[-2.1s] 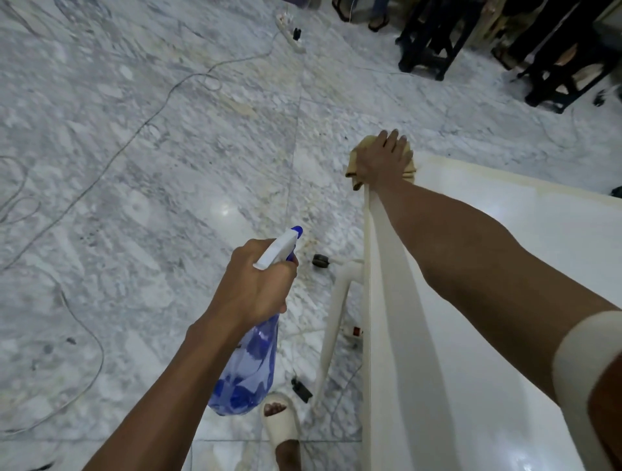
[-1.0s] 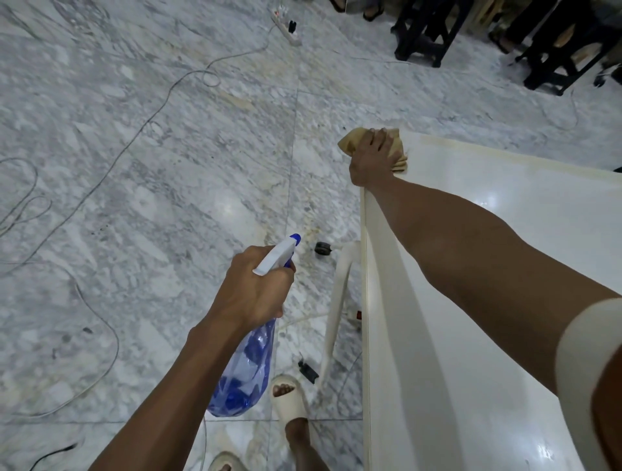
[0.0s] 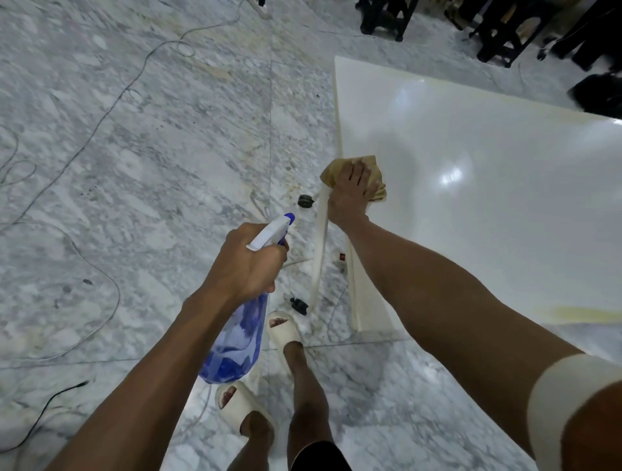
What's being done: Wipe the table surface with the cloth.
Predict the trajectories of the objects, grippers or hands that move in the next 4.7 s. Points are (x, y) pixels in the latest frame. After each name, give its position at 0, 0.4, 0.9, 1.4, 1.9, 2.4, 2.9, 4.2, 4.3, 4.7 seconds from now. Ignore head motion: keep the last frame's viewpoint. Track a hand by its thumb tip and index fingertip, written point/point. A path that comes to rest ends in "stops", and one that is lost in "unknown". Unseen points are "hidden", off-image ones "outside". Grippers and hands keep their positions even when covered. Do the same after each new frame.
blue spray bottle: (247, 309) (255, 381) outside outside (434, 421) (446, 369) (542, 439) outside outside outside
folded tan cloth: (356, 179) (362, 241) (368, 327) (440, 444) (473, 290) (423, 200) (427, 274) (430, 311) (443, 312) (503, 311)
left hand: (272, 252)/(274, 257) (295, 318)/(294, 319) (327, 445)/(335, 440) outside (500, 338)/(474, 334) (440, 280)/(437, 284) (494, 367)/(505, 374) outside/(595, 466) outside/(612, 467) outside
right hand: (341, 196)/(354, 165) (350, 259)/(363, 227) (352, 348)/(360, 316) (495, 440)/(448, 414) (518, 268)/(451, 263) (447, 163)/(402, 187) (421, 247)/(398, 268) (447, 353)/(409, 336) (463, 349)/(423, 333) (521, 344)/(480, 325)

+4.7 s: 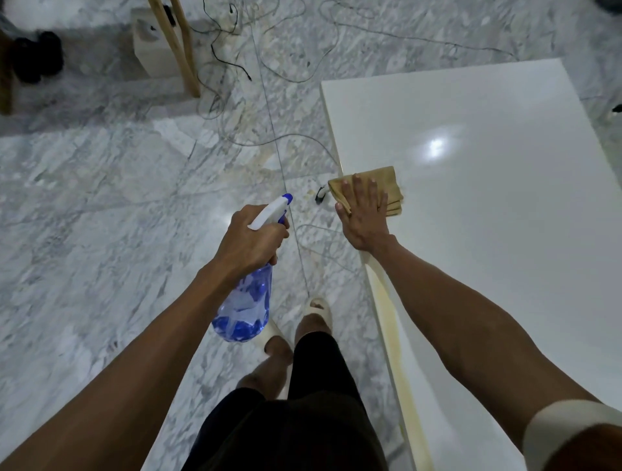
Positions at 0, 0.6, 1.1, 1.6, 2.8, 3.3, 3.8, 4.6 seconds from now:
blue spray bottle: (251, 277) (314, 417) outside outside outside outside outside (283, 149)
folded tan cloth: (367, 192) (395, 295) (434, 434) outside outside outside (412, 447) (340, 96)
left hand: (275, 229)/(282, 232) (342, 364)/(347, 359) outside outside outside outside outside (307, 82)/(300, 102)
right hand: (342, 205)/(350, 184) (368, 313)/(373, 280) (405, 457)/(408, 413) outside outside outside (496, 446)/(417, 411) (365, 60)/(336, 80)

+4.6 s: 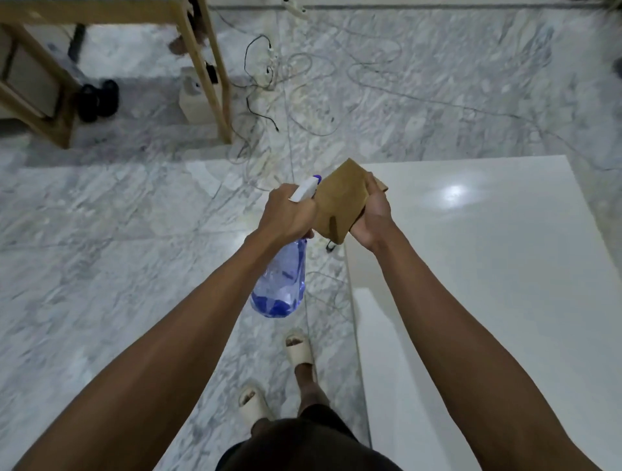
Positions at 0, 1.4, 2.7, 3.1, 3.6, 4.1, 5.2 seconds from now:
blue spray bottle: (285, 255) (254, 282) outside outside outside outside outside
folded tan cloth: (343, 199) (351, 179) (376, 340) (391, 427) outside outside outside
left hand: (311, 203)/(304, 217) (263, 246)/(269, 248) (295, 425)/(302, 422) outside outside outside outside
right hand: (367, 175)/(342, 184) (334, 188)/(350, 168) (354, 341)/(378, 320) (368, 428)/(393, 405) outside outside outside

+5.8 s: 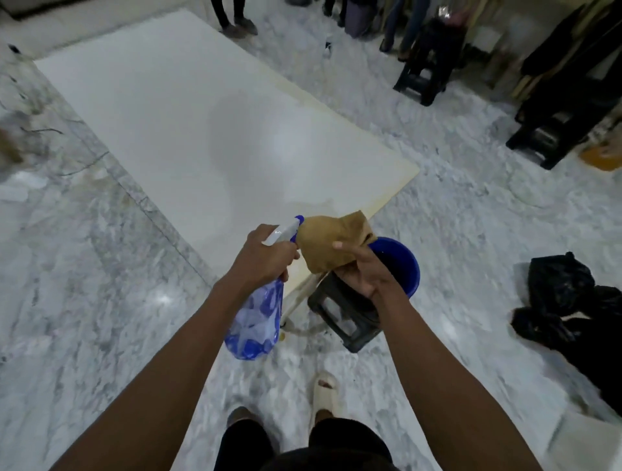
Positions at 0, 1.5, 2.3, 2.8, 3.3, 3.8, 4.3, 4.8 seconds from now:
blue spray bottle: (261, 296) (332, 164) (293, 201) (246, 228) (193, 260) (121, 300) (104, 315) (171, 303)
folded tan cloth: (332, 240) (423, 139) (384, 189) (344, 227) (308, 261) (265, 299) (208, 348) (288, 314)
left hand: (292, 250)/(295, 252) (359, 135)/(357, 146) (322, 174)/(320, 183) (282, 207)/(283, 216) (231, 245)/(229, 250) (166, 280)/(163, 291) (150, 301)/(148, 310) (227, 296)/(223, 303)
right hand: (329, 244)/(328, 233) (417, 135)/(425, 139) (363, 190)/(380, 179) (322, 227)/(342, 215) (285, 261)/(308, 247) (240, 296)/(267, 283) (222, 332)/(236, 326) (321, 323)/(313, 301)

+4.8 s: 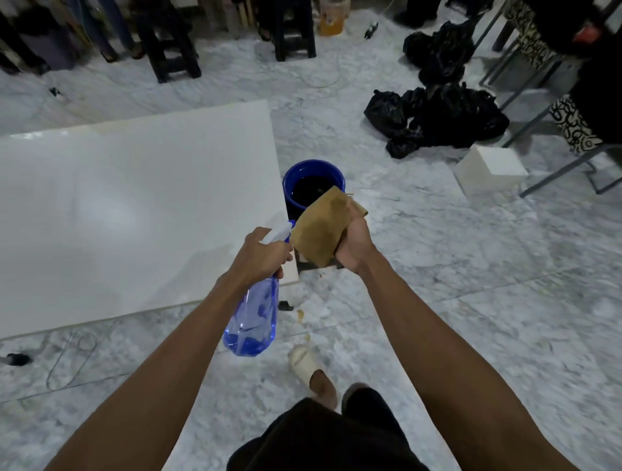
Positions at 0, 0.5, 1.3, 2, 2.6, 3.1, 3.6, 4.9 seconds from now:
blue spray bottle: (258, 295) (273, 210) (266, 113) (272, 113) (274, 152) (270, 209) (276, 259) (329, 330)
folded tan cloth: (323, 225) (317, 146) (277, 83) (261, 103) (264, 137) (268, 174) (273, 207) (347, 259)
left hand: (287, 242)/(288, 253) (296, 161)/(296, 171) (264, 82)/(268, 89) (271, 90)/(272, 96) (274, 121)/(271, 131) (263, 177)/(267, 174) (269, 223)/(275, 218) (322, 282)/(332, 283)
right hand: (347, 199)/(325, 203) (337, 113)/(310, 135) (273, 86)/(277, 81) (252, 109)/(255, 100) (254, 156)/(254, 139) (252, 185)/(257, 172) (256, 220)/(262, 203) (377, 227)/(347, 240)

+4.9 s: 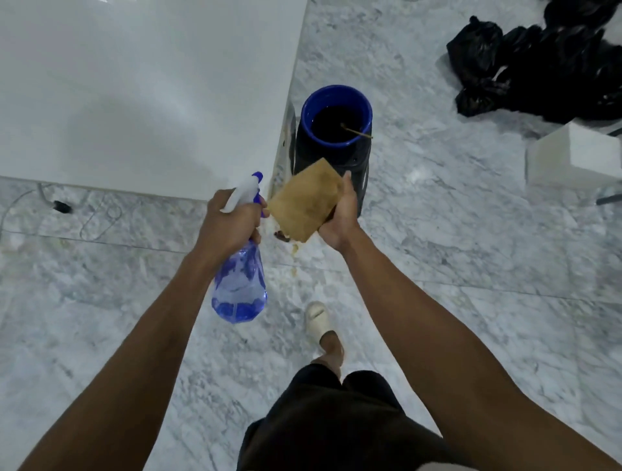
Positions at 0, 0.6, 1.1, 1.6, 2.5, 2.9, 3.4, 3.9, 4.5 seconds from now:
blue spray bottle: (240, 257) (393, 49) outside outside outside outside outside outside outside
folded tan cloth: (306, 199) outside outside outside outside outside outside outside outside
left hand: (251, 209)/(261, 213) outside/(418, 5) outside outside outside outside outside outside outside
right hand: (348, 173)/(315, 179) outside outside outside outside outside outside outside outside

